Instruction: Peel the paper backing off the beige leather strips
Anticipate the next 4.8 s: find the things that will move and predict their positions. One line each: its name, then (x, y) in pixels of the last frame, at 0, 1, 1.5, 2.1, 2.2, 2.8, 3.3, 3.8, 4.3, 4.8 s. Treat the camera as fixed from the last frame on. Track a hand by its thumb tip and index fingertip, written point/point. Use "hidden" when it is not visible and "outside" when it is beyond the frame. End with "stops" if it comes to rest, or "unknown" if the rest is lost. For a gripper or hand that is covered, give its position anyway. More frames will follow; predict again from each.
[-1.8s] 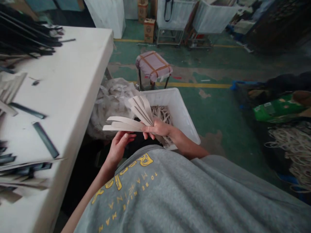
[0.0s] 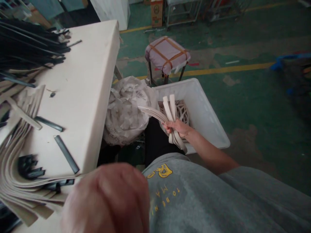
bundle of beige leather strips: (170, 116) (159, 124) (150, 127) (147, 131) (149, 128) (150, 123) (181, 129) (178, 132) (172, 133) (166, 132)
translucent backing strip: hidden (135, 130) (137, 144) (137, 149) (138, 147) (145, 141) (138, 129) (146, 128) (148, 130) (138, 134)
single beige leather strip: hidden hidden hidden hidden hidden hidden (160, 136) (160, 138) (161, 137) (152, 141)
right hand: (164, 124)/(165, 126) (153, 130)/(151, 132) (144, 134)/(141, 135) (142, 142)/(142, 143) (144, 139)/(144, 141) (144, 138)/(148, 139) (174, 144)/(175, 148) (174, 145)/(175, 150) (170, 143)/(171, 145) (165, 144)/(167, 150)

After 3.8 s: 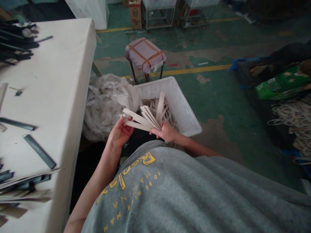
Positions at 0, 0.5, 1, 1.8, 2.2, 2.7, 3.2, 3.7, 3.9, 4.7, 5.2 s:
bundle of beige leather strips: (152, 118) (148, 121) (141, 118) (131, 129) (126, 132) (126, 132) (127, 143) (107, 143) (117, 132) (117, 118) (114, 135)
translucent backing strip: (124, 118) (127, 120) (114, 121) (81, 139) (89, 144) (91, 139) (79, 186) (96, 160) (85, 155) (99, 148) (114, 144)
single beige leather strip: (137, 126) (139, 125) (128, 126) (107, 142) (109, 145) (108, 142) (99, 187) (104, 158) (104, 151) (112, 146) (117, 145)
left hand: (123, 115)/(126, 117) (131, 119)/(130, 123) (129, 128)/(127, 131) (106, 144)/(107, 147) (105, 147)/(106, 148) (111, 143)/(111, 144) (114, 192)/(105, 188) (110, 161)/(108, 155) (101, 154)/(99, 152) (108, 147)/(106, 146) (118, 143)/(117, 140)
right hand: (149, 130)/(151, 134) (147, 129)/(148, 131) (140, 129)/(143, 134) (132, 140)/(136, 143) (128, 144)/(132, 146) (127, 143)/(131, 145) (125, 162)/(129, 160) (113, 155)/(118, 155) (120, 147)/(124, 148) (116, 137)/(120, 137) (115, 148)/(117, 144)

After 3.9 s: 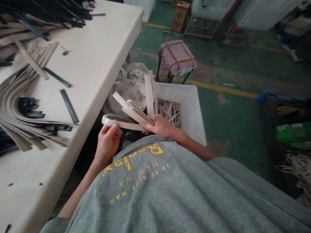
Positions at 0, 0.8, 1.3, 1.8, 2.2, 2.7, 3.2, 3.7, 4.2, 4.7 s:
bundle of beige leather strips: (139, 113) (142, 101) (136, 115) (202, 102) (188, 96) (164, 89) (181, 83) (169, 89) (192, 87) (236, 68)
translucent backing strip: (109, 120) (119, 120) (131, 122) (149, 123) hidden hidden hidden hidden hidden hidden
single beige leather strip: (124, 124) (130, 123) (133, 124) (153, 124) (145, 128) (159, 121) (154, 116) (156, 121) (165, 111) (178, 109)
left hand: (122, 125)/(118, 123) (127, 123)/(125, 121) (135, 123)/(135, 120) (118, 113)/(123, 109) (139, 113)/(141, 114) (153, 121)/(153, 122) (155, 107)/(156, 106) (161, 110)/(160, 110) (160, 120)/(160, 124) (149, 126)/(147, 119)
right hand: (137, 126)/(139, 129) (136, 117)/(137, 119) (134, 125)/(135, 123) (188, 114)/(188, 118) (177, 104)/(173, 109) (154, 97)/(147, 103) (163, 91)/(163, 93) (157, 103)/(160, 106) (176, 95)/(176, 102) (207, 79)/(204, 82)

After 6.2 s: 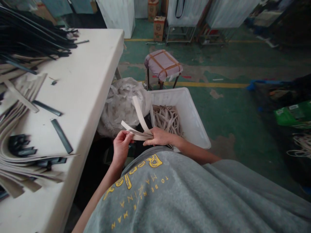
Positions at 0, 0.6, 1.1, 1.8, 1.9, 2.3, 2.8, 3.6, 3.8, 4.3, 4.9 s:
bundle of beige leather strips: (142, 132) (144, 129) (161, 117) (162, 116) (162, 116) (153, 113) (136, 98) (131, 84) (133, 84) (154, 113) (145, 123)
translucent backing strip: hidden hidden hidden (127, 104) (128, 100) (128, 115) (132, 123) (128, 121) (125, 119) (121, 127) (126, 127)
single beige leather strip: hidden hidden hidden hidden hidden hidden hidden hidden hidden (144, 121) (137, 134)
left hand: (133, 133)/(130, 136) (135, 129)/(135, 129) (125, 126)/(124, 129) (129, 107)/(127, 109) (129, 107)/(126, 110) (130, 122)/(129, 123) (136, 134)/(133, 134) (135, 150)/(135, 149) (132, 142)/(132, 144) (122, 123)/(122, 127) (126, 122)/(127, 127)
right hand: (144, 145)/(147, 144) (144, 138)/(148, 142) (153, 123)/(152, 126) (154, 122)/(153, 126) (155, 122)/(153, 126) (146, 120)/(143, 123) (128, 109)/(128, 111) (121, 89)/(120, 94) (123, 90)/(123, 94) (148, 124)/(148, 128) (141, 137)/(143, 140)

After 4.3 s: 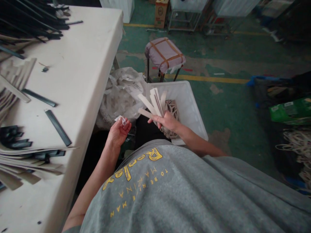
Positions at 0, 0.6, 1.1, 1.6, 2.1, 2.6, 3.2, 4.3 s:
bundle of beige leather strips: (156, 106) (146, 116) (140, 122) (122, 135) (114, 144) (121, 138) (137, 127) (131, 123)
translucent backing strip: (121, 120) (127, 120) (119, 131) (112, 144) (96, 152) (102, 152) (109, 140) (121, 133)
single beige leather strip: (146, 114) (138, 127) (131, 130) (118, 144) (105, 153) (115, 151) (123, 139) (128, 134)
left hand: (122, 115)/(122, 119) (127, 115)/(127, 120) (126, 128)/(125, 130) (122, 142)/(122, 144) (114, 151)/(113, 155) (115, 150)/(112, 156) (120, 139)/(117, 143) (128, 133)/(124, 136)
right hand: (149, 117)/(150, 121) (143, 130)/(144, 133) (139, 132)/(142, 138) (124, 147)/(131, 148) (123, 155)/(131, 154) (128, 149)/(136, 151) (138, 137)/(143, 142) (135, 133)/(139, 138)

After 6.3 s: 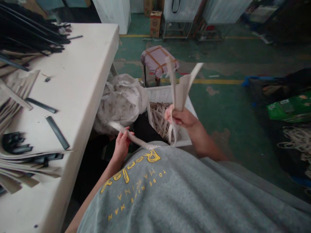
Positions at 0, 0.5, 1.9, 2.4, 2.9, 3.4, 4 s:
bundle of beige leather strips: (179, 98) (145, 89) (182, 89) (171, 102) (139, 125) (152, 113) (154, 114)
single beige leather strip: (139, 142) (142, 125) hidden hidden hidden hidden hidden
left hand: (126, 129)/(127, 128) (142, 132)/(145, 131) unknown
right hand: (168, 112)/(168, 117) (138, 98)/(137, 104) (174, 95)/(173, 96) (163, 111)/(160, 115) (137, 136)/(140, 139) (146, 123)/(145, 128) (148, 122)/(147, 126)

